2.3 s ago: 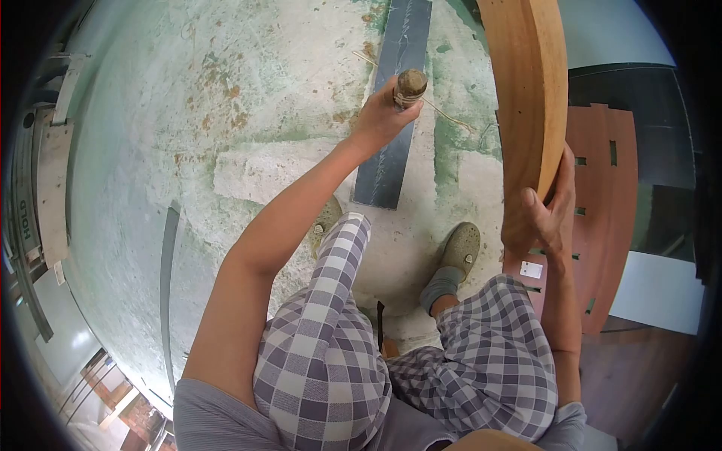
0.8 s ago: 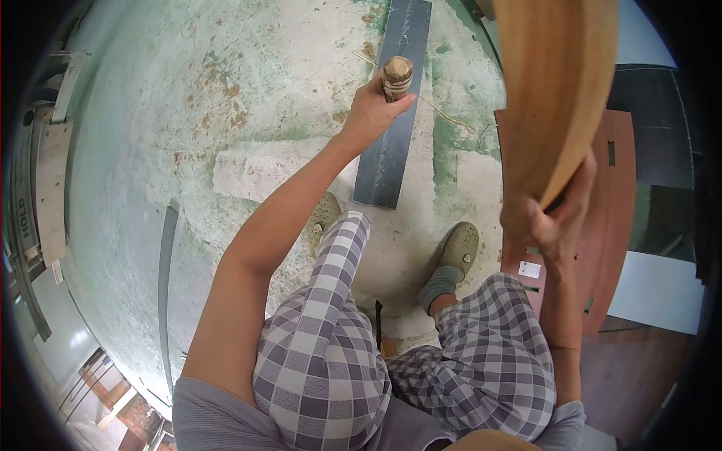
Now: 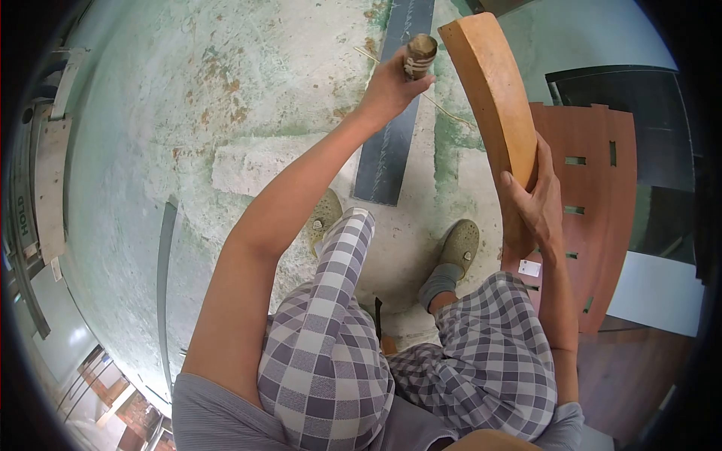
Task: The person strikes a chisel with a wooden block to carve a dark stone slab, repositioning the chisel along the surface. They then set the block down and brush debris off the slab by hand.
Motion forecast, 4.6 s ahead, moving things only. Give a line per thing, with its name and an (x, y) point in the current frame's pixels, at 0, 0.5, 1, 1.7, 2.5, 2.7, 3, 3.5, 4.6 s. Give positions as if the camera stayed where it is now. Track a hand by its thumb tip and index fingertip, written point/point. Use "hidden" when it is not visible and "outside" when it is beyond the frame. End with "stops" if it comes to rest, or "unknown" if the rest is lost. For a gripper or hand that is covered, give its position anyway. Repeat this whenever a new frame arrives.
wooden-handled chisel: (417, 61) (421, 65) (408, 52) (406, 69) (422, 76) (438, 86) (441, 84) (411, 66) (375, 67)
long wooden block: (504, 124) (616, 152) (508, 115) (571, 95) (501, 137) (529, 119) (561, 117) (499, 142) (479, 140)
left hand: (432, 80)/(422, 62) (433, 83)/(424, 70) (427, 71)/(412, 67) (412, 94)/(419, 75) (426, 100)/(438, 75) (434, 105)/(442, 97) (434, 108)/(445, 95) (423, 89)/(420, 83) (402, 84)/(387, 76)
right hand: (504, 174)/(527, 132) (620, 165)/(631, 127) (509, 166)/(530, 125) (546, 163)/(586, 89) (504, 179)/(524, 139) (528, 170)/(551, 128) (531, 184)/(567, 139) (500, 186)/(522, 148) (488, 193)/(510, 148)

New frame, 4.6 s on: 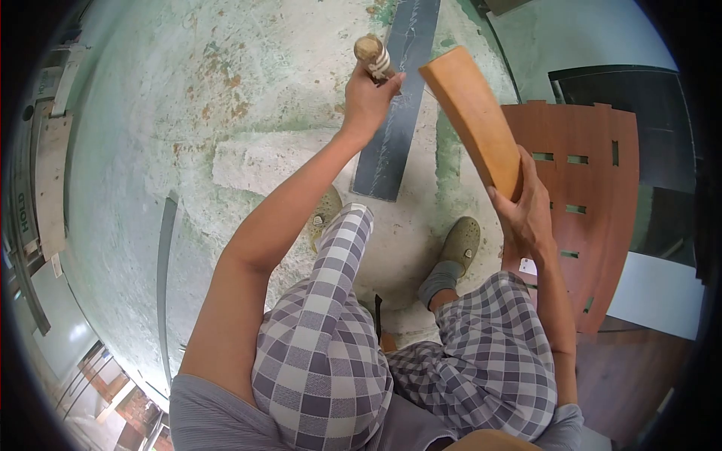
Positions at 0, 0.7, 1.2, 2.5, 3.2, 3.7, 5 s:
wooden-handled chisel: (378, 62) (380, 49) (376, 47) (423, 54) (399, 71) (393, 70) (434, 56)
long wooden block: (483, 138) (558, 85) (491, 128) (485, 157) (515, 110) (480, 134) (507, 141)
left hand: (405, 79)/(390, 72) (411, 58)/(381, 48) (402, 58)/(376, 47) (433, 76)/(427, 54) (416, 86)/(407, 70) (411, 85)/(400, 72) (445, 82)/(437, 65)
right hand: (491, 191)/(514, 146) (541, 125)/(571, 66) (496, 171)/(516, 129) (486, 191)/(509, 159) (498, 178)/(542, 107) (484, 188)/(507, 141) (503, 191)/(529, 151)

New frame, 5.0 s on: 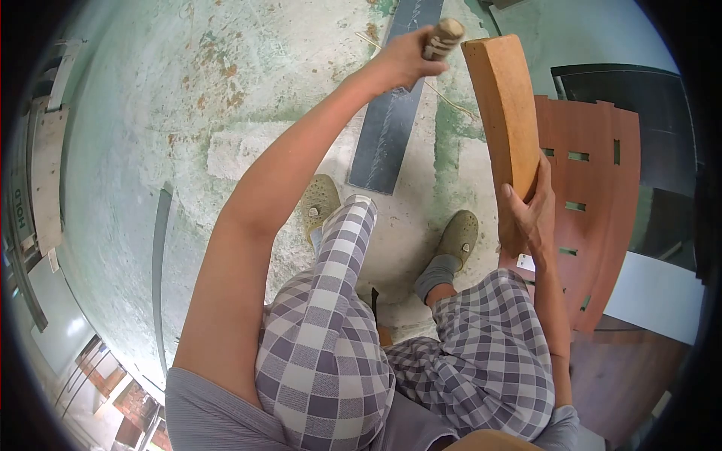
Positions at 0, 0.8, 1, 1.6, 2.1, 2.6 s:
wooden-handled chisel: (437, 46) (402, 41) (395, 37) (433, 48) (443, 105) (480, 183)
long wooden block: (510, 135) (483, 80) (497, 110) (536, 102) (505, 167) (483, 203)
left hand: (447, 72)/(439, 55) (424, 56)/(404, 43) (415, 50)/(393, 37) (445, 66)/(434, 45) (454, 87)/(445, 87) (479, 167)/(490, 183)
right hand: (505, 187)/(532, 146) (498, 119)/(519, 78) (499, 152)/(515, 114) (520, 156)/(547, 116) (509, 197)/(513, 174) (492, 227)/(482, 204)

